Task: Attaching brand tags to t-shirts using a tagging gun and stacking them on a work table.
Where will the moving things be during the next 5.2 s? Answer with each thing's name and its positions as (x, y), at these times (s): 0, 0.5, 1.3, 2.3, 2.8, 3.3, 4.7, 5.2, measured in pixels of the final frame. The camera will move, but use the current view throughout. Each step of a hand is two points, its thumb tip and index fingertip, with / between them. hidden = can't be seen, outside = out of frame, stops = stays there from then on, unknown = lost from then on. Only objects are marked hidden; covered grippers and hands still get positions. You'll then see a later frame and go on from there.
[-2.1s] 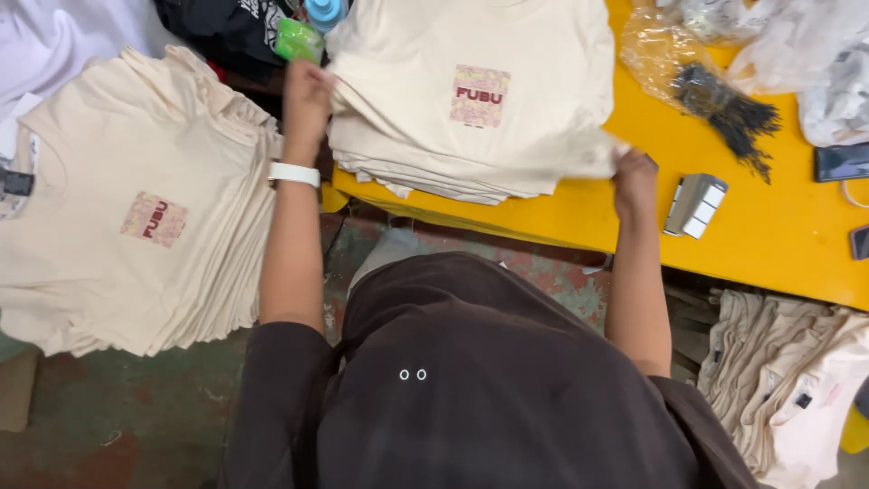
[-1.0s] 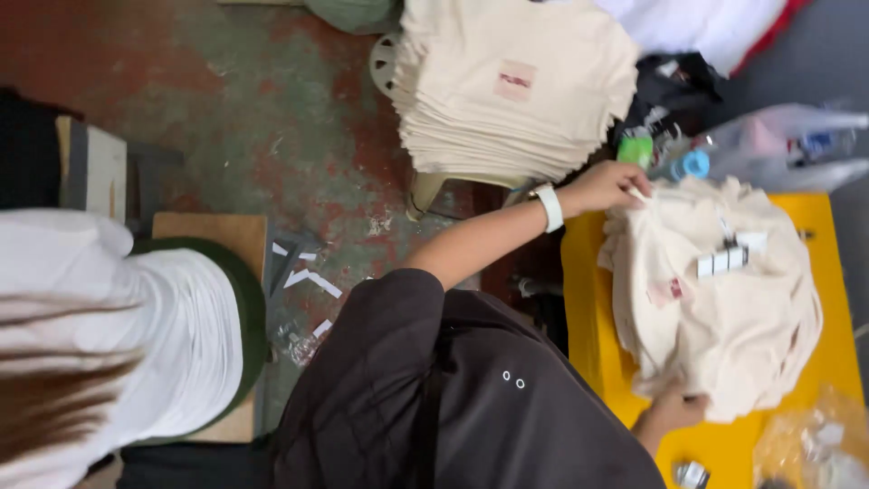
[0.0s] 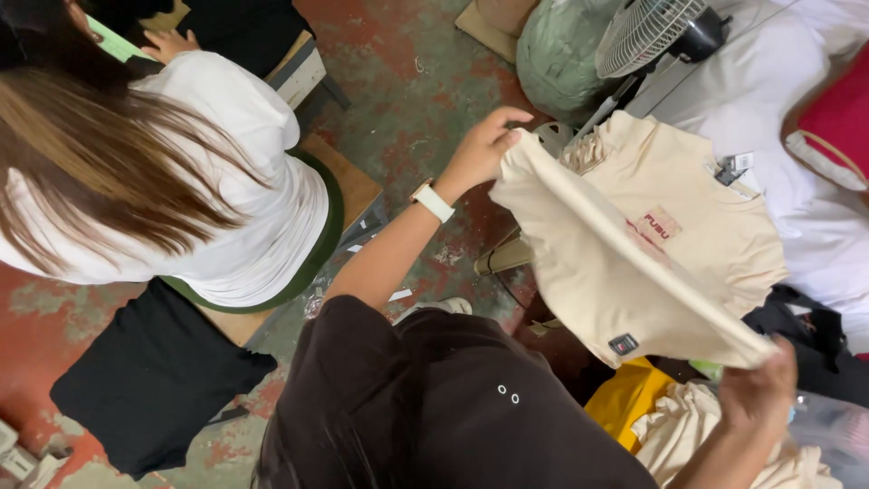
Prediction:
cream FUBU t-shirt: (625, 265) (686, 274) (677, 282) (550, 341) (680, 270) (834, 180) (662, 205) (662, 205)
cream FUBU t-shirt: (693, 428) (693, 428) (693, 428) (693, 428) (693, 428) (693, 428) outside outside
left hand: (517, 130)/(531, 118) (551, 213)/(554, 205) unknown
right hand: (768, 359)/(776, 338) (678, 396)/(685, 385) outside (692, 446)/(693, 433) outside outside unknown

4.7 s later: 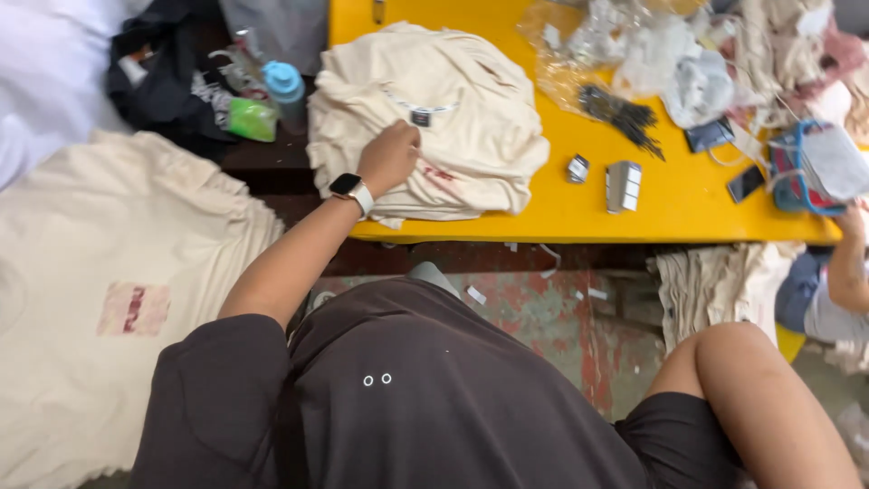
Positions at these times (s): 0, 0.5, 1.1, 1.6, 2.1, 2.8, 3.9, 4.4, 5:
cream FUBU t-shirt: (434, 129) (419, 140) (420, 136) (470, 83) (485, 23) (431, 136) stops
small black barcode tag: hidden hidden hidden hidden hidden (573, 177) (603, 197) (586, 148) (570, 156)
long hang tag with white panels: hidden hidden hidden hidden hidden (634, 191) (633, 191) (578, 165) (562, 168)
thin black tag string: hidden hidden hidden hidden hidden hidden hidden (632, 120) (668, 78)
left hand: (413, 156)/(415, 148) (367, 46)/(362, 32) (363, 182)/(352, 190) outside outside (549, 176)/(543, 173) (609, 188)/(603, 185) (590, 143)/(592, 125) (610, 130)/(613, 131)

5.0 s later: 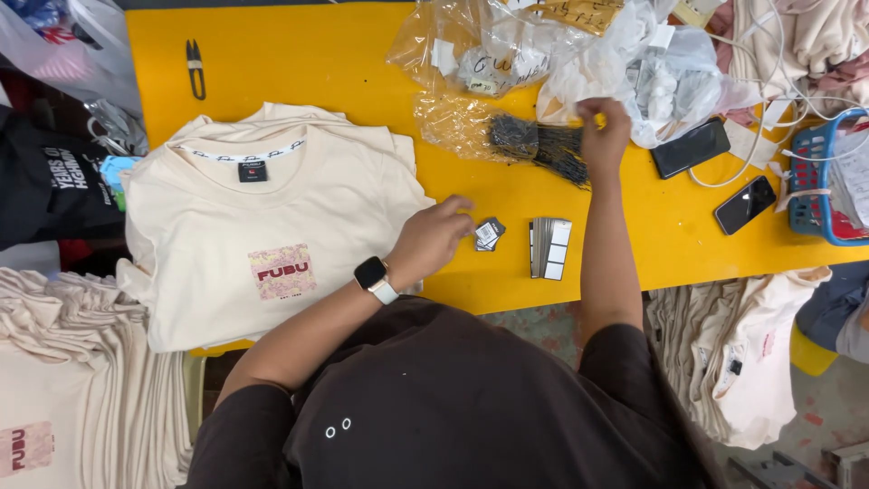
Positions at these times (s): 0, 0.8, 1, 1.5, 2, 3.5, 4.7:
small black barcode tag: (435, 248) (379, 291) (314, 262) (245, 268) (237, 257) (276, 244) (291, 224)
long hang tag with white panels: (423, 267) (369, 299) (304, 295) (237, 305) (233, 281) (255, 265) (284, 235)
thin black tag string: (581, 114) (391, 256) (424, 233) (251, 274) (244, 254) (269, 185) (277, 190)
left hand: (464, 231)/(470, 231) (358, 297)/(368, 292) (298, 273)/(293, 249) (225, 272)/(218, 255) (216, 271)/(223, 259) (239, 174)/(243, 180) (315, 245)/(314, 252)
right hand: (575, 110)/(572, 110) (438, 220)/(437, 220) (424, 213)/(425, 206) (240, 275)/(237, 276) (240, 259)/(235, 263) (278, 177)/(269, 163) (265, 189)/(248, 159)

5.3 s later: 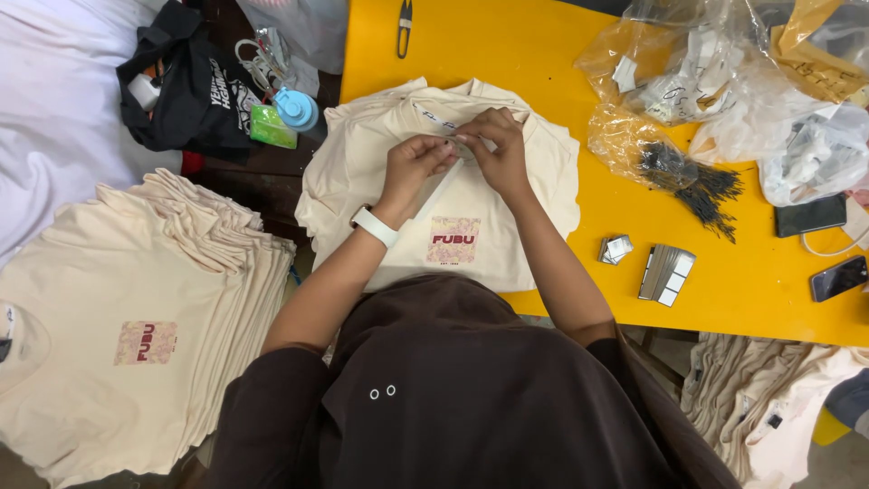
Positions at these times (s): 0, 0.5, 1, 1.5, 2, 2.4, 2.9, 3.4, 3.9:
thin black tag string: (454, 141) (455, 148) (454, 159) (471, 156) (471, 156) (471, 156) hidden hidden hidden
black thread snips: (405, 29) (405, 29) (405, 29) (406, 24) (471, 124) (472, 124) (491, 112) (507, 118) (502, 110)
left hand: (449, 147)/(450, 142) (446, 151)/(450, 146) (445, 163)/(449, 163) (421, 30)/(391, 13) (466, 131)/(466, 114) (469, 129)/(463, 122) (485, 139)/(482, 112) (503, 130)/(503, 119) (502, 119)/(499, 110)
right hand: (455, 135)/(455, 132) (458, 141)/(458, 143) (455, 152)/(451, 158) (481, 135)/(474, 126) (493, 122)/(491, 128) (545, 106)/(536, 109) (502, 131)/(503, 114) (501, 137)/(506, 127) (502, 132)/(508, 125)

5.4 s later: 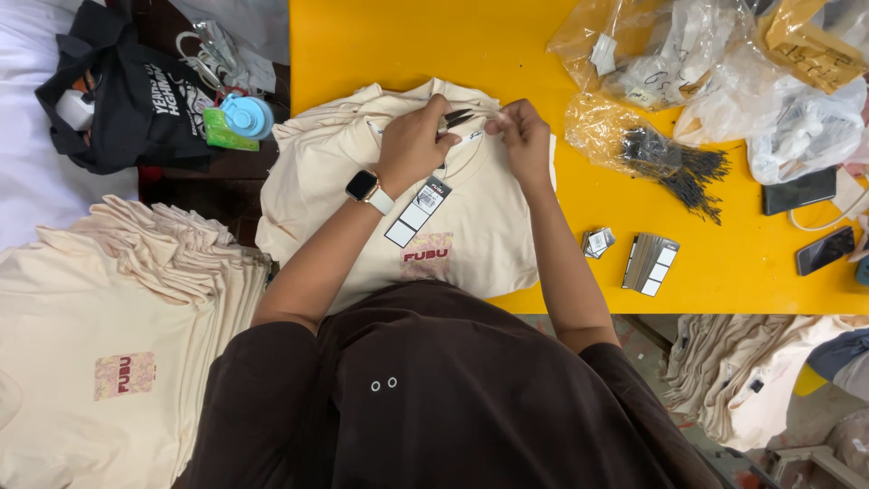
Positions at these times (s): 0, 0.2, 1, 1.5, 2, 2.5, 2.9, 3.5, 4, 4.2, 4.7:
black thread snips: (456, 118) (457, 118) (471, 118) (466, 110) (462, 105) (458, 105) (471, 129) (460, 124) stops
left hand: (454, 139)/(445, 117) (455, 143)/(447, 117) (471, 132)/(470, 120) (474, 123)/(471, 113) (471, 113)/(464, 110) (473, 119)/(459, 106) (467, 138)/(459, 130) (454, 148)/(450, 120) (452, 140)/(450, 120) stops
right hand: (502, 113)/(497, 117) (479, 124)/(482, 120) (475, 146)/(479, 131) (475, 146)/(481, 134) (472, 145)/(480, 134) (482, 124)/(479, 128) (485, 120)/(490, 125) (508, 136)/(490, 121) (490, 143)/(487, 132) stops

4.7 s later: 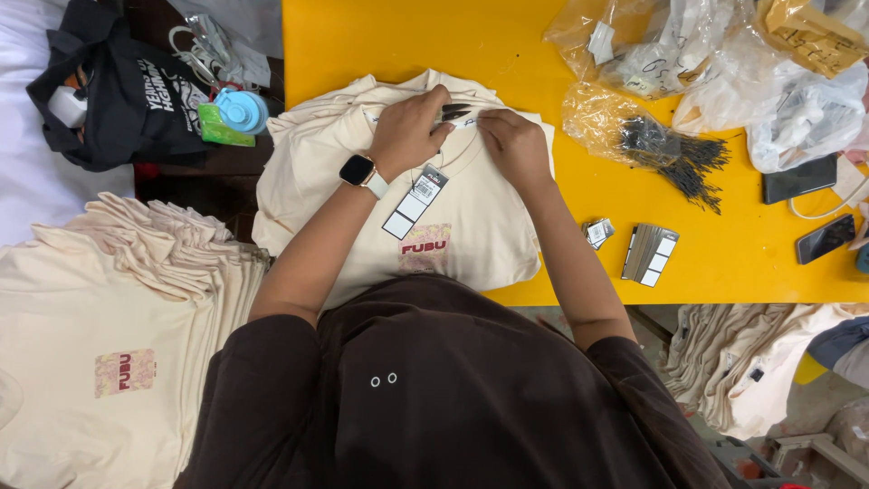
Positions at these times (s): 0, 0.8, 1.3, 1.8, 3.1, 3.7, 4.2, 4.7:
black thread snips: (452, 111) (474, 122) (471, 111) (477, 122) (493, 150) (471, 137) (481, 146) (487, 144)
left hand: (448, 126)/(443, 107) (459, 128)/(462, 112) (475, 121)/(458, 106) (464, 137)/(469, 113) (478, 141)/(488, 142) (467, 147)/(468, 130) (479, 147)/(477, 147) (466, 144)/(494, 137)
right hand: (483, 125)/(477, 121) (489, 130)/(485, 127) (488, 128)/(493, 125) (487, 129)/(482, 114) (481, 156)/(491, 153) (479, 159)/(485, 155) (480, 161)/(483, 154) (480, 160)/(475, 151)

